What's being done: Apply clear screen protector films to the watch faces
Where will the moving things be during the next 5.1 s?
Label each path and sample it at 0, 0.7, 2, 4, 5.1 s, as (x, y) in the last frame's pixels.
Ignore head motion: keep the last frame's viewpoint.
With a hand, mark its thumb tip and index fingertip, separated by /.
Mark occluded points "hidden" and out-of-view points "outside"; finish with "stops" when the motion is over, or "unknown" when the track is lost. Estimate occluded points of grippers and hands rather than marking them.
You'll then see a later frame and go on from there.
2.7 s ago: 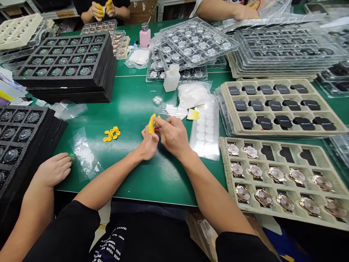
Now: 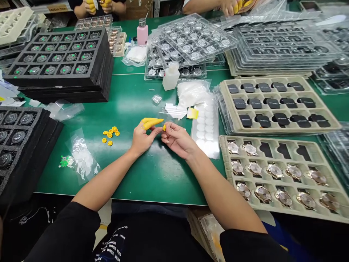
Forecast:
yellow finger cot: (165, 128) (161, 127) (157, 132) (152, 136) (147, 136)
left hand: (162, 129)/(161, 122) (160, 129)/(160, 125) (153, 129)/(151, 132) (160, 135)/(158, 137) (152, 124)/(151, 132)
right hand: (163, 126)/(165, 128) (163, 124)/(160, 132) (152, 135)/(153, 138) (150, 144)/(148, 143) (148, 145)/(155, 146)

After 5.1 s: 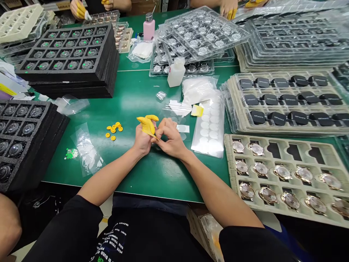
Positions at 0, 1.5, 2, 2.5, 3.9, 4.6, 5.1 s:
yellow finger cot: (149, 131) (157, 163) (164, 170) (164, 128) (152, 127) (154, 122) (136, 114)
right hand: (149, 139)/(157, 141) (151, 165)/(159, 161) (149, 154)/(156, 155) (160, 131)/(165, 124) (155, 132)/(155, 135) (114, 143)/(116, 143) (128, 136)/(132, 136)

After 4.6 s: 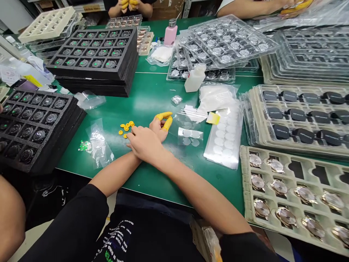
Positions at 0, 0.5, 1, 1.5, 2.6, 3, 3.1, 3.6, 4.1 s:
yellow finger cot: (167, 124) (151, 114) (171, 128) (170, 128) (169, 130) (169, 129) (168, 129) (170, 130) (165, 139)
yellow finger cot: hidden (147, 133) (180, 125) (179, 127) (179, 127) (181, 125) (180, 125) (182, 122) (181, 120)
left hand: (169, 120)/(169, 117) (157, 109)/(169, 108) (181, 124)/(178, 113) (179, 127)/(177, 112) (178, 127)/(175, 115) (177, 125)/(174, 114) (177, 126)/(175, 114) (179, 127)/(176, 113) (172, 131)/(181, 116)
right hand: (127, 140)/(129, 140) (144, 134)/(148, 135) (180, 125)/(182, 124) (177, 129)/(178, 127) (172, 131)/(173, 132) (179, 127)/(178, 129) (177, 128)/(177, 132) (175, 127)/(173, 132) (176, 126)/(172, 132)

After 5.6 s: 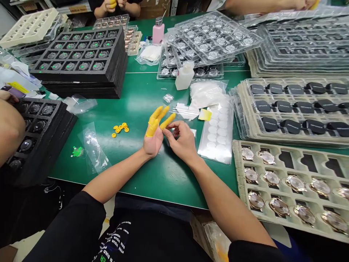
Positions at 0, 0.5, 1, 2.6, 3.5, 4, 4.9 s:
yellow finger cot: hidden hidden (158, 121) (173, 129) (173, 135) (171, 135) (174, 125)
left hand: (155, 117)/(164, 106) (167, 123)/(166, 113) unknown
right hand: (166, 130)/(169, 130) (103, 136)/(113, 136) (154, 122)/(155, 124) (178, 124)/(171, 131) (160, 153)/(168, 148) (161, 157)/(158, 142) (164, 130)/(164, 128)

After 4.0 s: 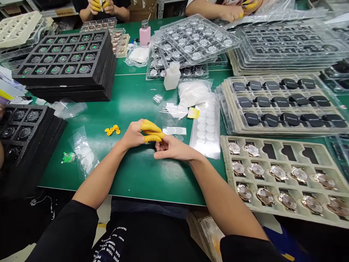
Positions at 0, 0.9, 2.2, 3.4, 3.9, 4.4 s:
yellow finger cot: (161, 135) (163, 125) (178, 121) (173, 128) (174, 120) (167, 123)
yellow finger cot: hidden (126, 119) (162, 127) (161, 130) (161, 132) (165, 136)
left hand: (161, 140)/(160, 130) (129, 122)/(127, 123) (164, 130)/(158, 129) (160, 132)/(161, 132) (161, 137)/(162, 130) (168, 151)/(168, 141)
right hand: (152, 158)/(149, 143) (153, 131)/(154, 128) (162, 128)/(166, 119) (163, 129)/(163, 129) (162, 132)/(165, 123) (157, 142)/(157, 127)

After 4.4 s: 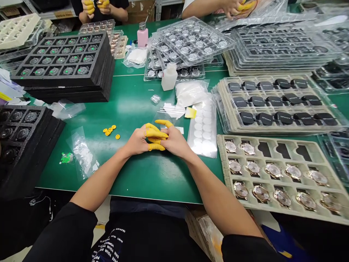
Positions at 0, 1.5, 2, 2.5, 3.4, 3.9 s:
yellow finger cot: (164, 123) (161, 131) (168, 129) (173, 127) (178, 119) (171, 125)
yellow finger cot: (162, 136) (163, 139) (167, 137) (171, 136) (179, 128) (177, 128)
left hand: (165, 151)/(165, 140) (158, 140)/(159, 136) (161, 138)/(159, 139) (159, 138)/(165, 140) (171, 135)/(163, 136) (167, 133)/(161, 136)
right hand: (155, 142)/(154, 127) (153, 138)/(160, 142) (158, 124)/(151, 147) (168, 120)/(150, 137) (179, 118)/(171, 130) (171, 120)/(167, 129)

